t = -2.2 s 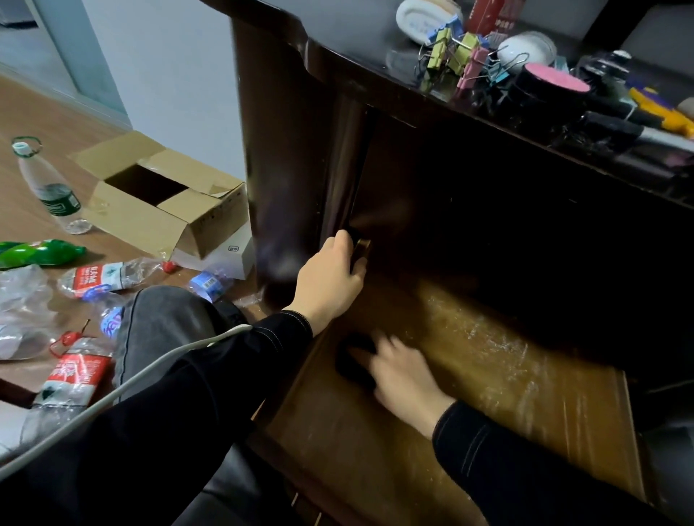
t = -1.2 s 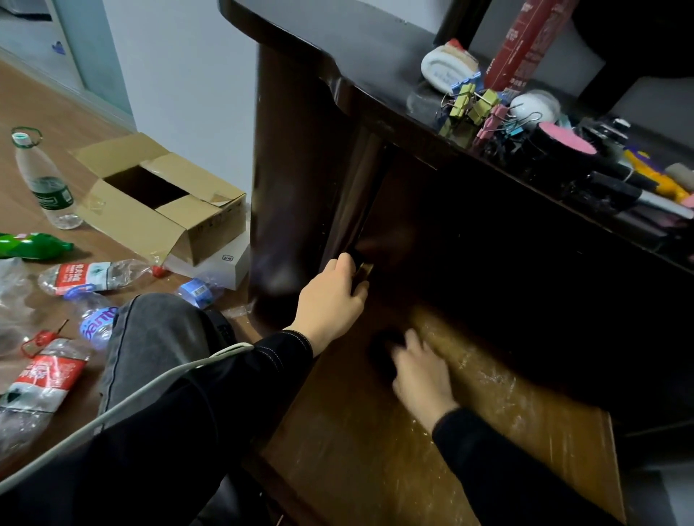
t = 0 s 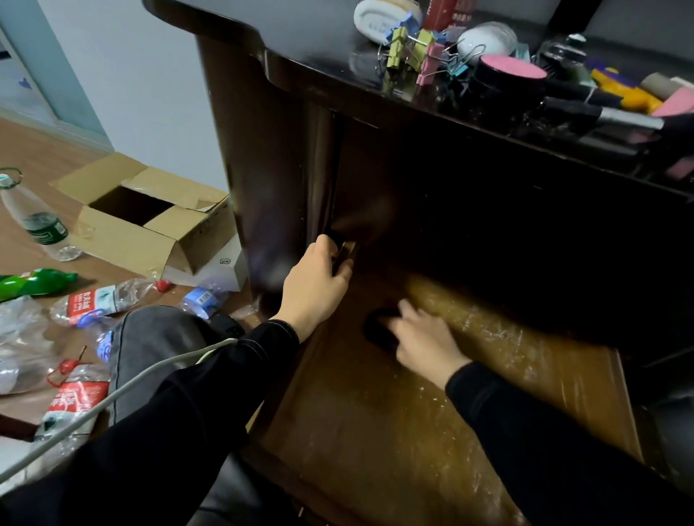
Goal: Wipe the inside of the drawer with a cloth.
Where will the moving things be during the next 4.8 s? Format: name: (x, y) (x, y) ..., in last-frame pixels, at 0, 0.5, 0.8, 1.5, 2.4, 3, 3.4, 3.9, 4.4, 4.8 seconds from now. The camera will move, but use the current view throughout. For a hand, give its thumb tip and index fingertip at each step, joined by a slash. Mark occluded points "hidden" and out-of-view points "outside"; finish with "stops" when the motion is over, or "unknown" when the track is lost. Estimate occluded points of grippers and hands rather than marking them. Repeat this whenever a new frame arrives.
purple cloth: (381, 328) (374, 338) (376, 336) (354, 364) (301, 423) (304, 437) (323, 447) (331, 450) (318, 385) (316, 381)
right hand: (399, 339)/(383, 319) (381, 347)/(367, 326) (387, 336)/(368, 317) (369, 366)/(341, 346) (307, 425)/(286, 414) (311, 435)/(286, 427) (342, 441)/(317, 439) (350, 450)/(328, 450) (321, 394)/(311, 378) (318, 389)/(308, 371)

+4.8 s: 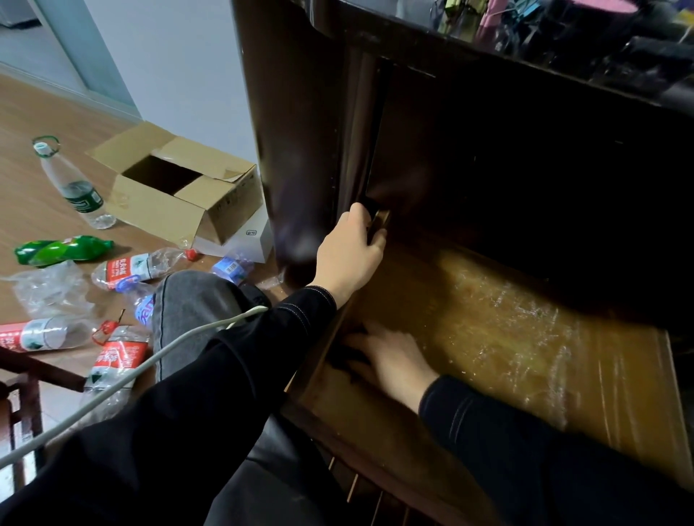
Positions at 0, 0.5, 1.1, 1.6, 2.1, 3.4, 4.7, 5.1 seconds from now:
purple cloth: (346, 349) (370, 313) (413, 324) (425, 358) (424, 386) (399, 365) (411, 416) (408, 406)
left hand: (381, 229)/(367, 224) (382, 229)/(368, 222) (409, 299)/(415, 289) (392, 313)/(403, 301) (394, 307)/(404, 296) (389, 300)/(397, 298) (398, 339)/(409, 296) (396, 341)/(408, 296)
right hand: (348, 356)/(338, 339) (373, 318)/(366, 298) (408, 322)/(409, 312) (430, 369)/(419, 345) (427, 394)/(415, 369) (398, 367)/(386, 342) (419, 428)/(400, 407) (415, 415)/(401, 396)

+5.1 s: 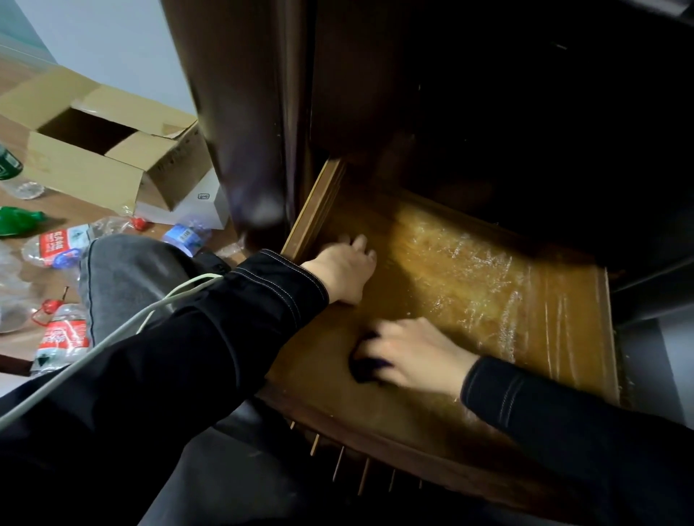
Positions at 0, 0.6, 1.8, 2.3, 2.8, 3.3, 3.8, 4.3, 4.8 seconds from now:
purple cloth: (365, 359) (343, 393) (405, 270) (404, 243) (413, 223) (405, 215) (424, 232) (423, 229) (437, 230)
left hand: (353, 297)/(365, 251) (355, 304)/(365, 251) (352, 281)/(366, 249) (353, 279)/(369, 247) stops
right hand: (372, 366)/(359, 350) (355, 379)/(337, 386) (404, 273)/(401, 256) (404, 245)/(407, 231) (412, 222)/(418, 215) (404, 215)/(408, 209) (423, 228)/(428, 221) (420, 223)/(430, 216) (432, 222)/(446, 225)

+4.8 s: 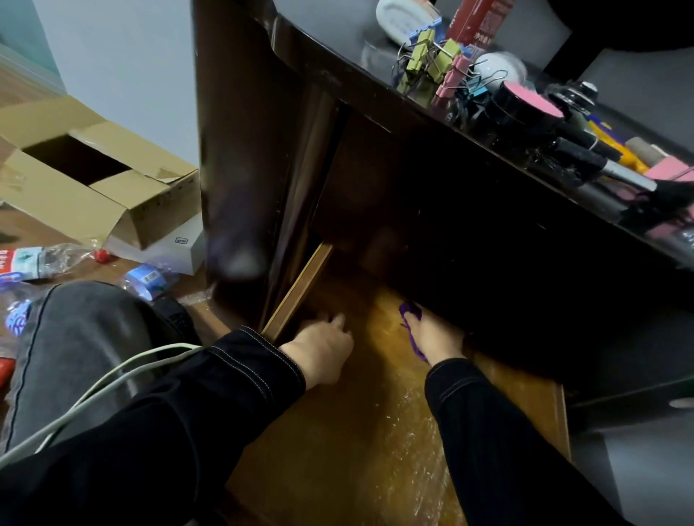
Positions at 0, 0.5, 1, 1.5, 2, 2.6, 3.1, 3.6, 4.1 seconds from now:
purple cloth: (411, 319) (418, 327) (397, 312) (405, 314) (400, 357) (398, 356) (398, 347) (386, 391) (375, 411)
left hand: (328, 358)/(347, 328) (328, 356)/(346, 327) (328, 355)/(346, 327) (325, 356)/(346, 326) (327, 362)/(343, 328) (324, 363)/(343, 331) (331, 387)/(348, 329) stops
right hand: (408, 311)/(420, 315) (414, 312)/(428, 318) (401, 299)/(409, 309) (403, 308)/(412, 311) (391, 357)/(398, 347) (396, 355)/(403, 345) (394, 348)/(402, 338) (390, 400)/(392, 376) (375, 418)/(375, 395)

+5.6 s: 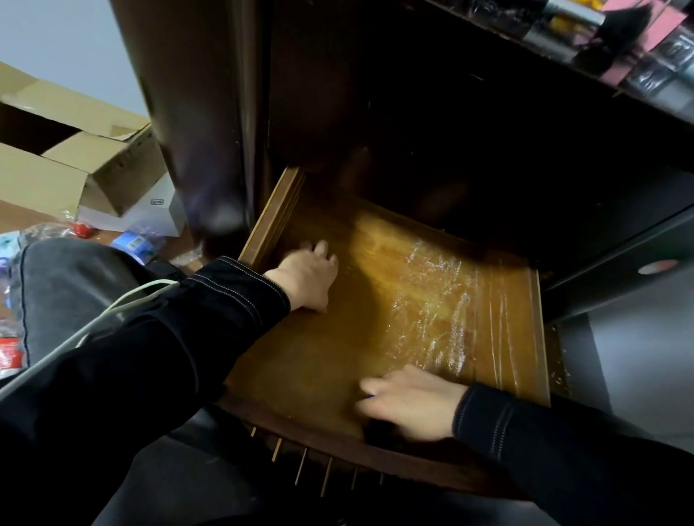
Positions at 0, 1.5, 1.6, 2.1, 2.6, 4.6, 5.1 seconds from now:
purple cloth: (381, 427) (379, 347) (374, 373) (379, 294) (376, 237) hidden (408, 285)
left hand: (322, 310)/(328, 257) (322, 307)/(329, 258) (322, 306)/(328, 259) (317, 296)/(330, 254) (323, 288)/(334, 246) (430, 267)/(427, 271) (399, 263)/(384, 256)
right hand: (394, 404)/(365, 403) (382, 353)/(380, 335) (374, 377)/(369, 355) (377, 297)/(382, 288) (368, 223)/(379, 224) unknown

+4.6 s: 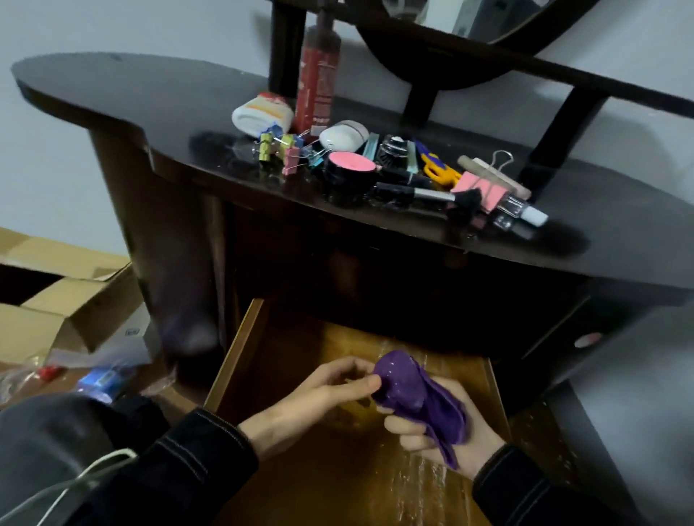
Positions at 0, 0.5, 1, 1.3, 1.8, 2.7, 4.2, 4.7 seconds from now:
purple cloth: hidden (370, 394) (362, 390) (348, 395) (343, 378) (381, 386) (362, 349) (361, 359)
left hand: (380, 379)/(383, 379) (357, 375)/(344, 369) (379, 407)/(367, 370) (345, 390)/(352, 370) (358, 407)/(346, 385) (373, 401)/(383, 388) (383, 368)/(401, 340) (399, 370)/(410, 345)

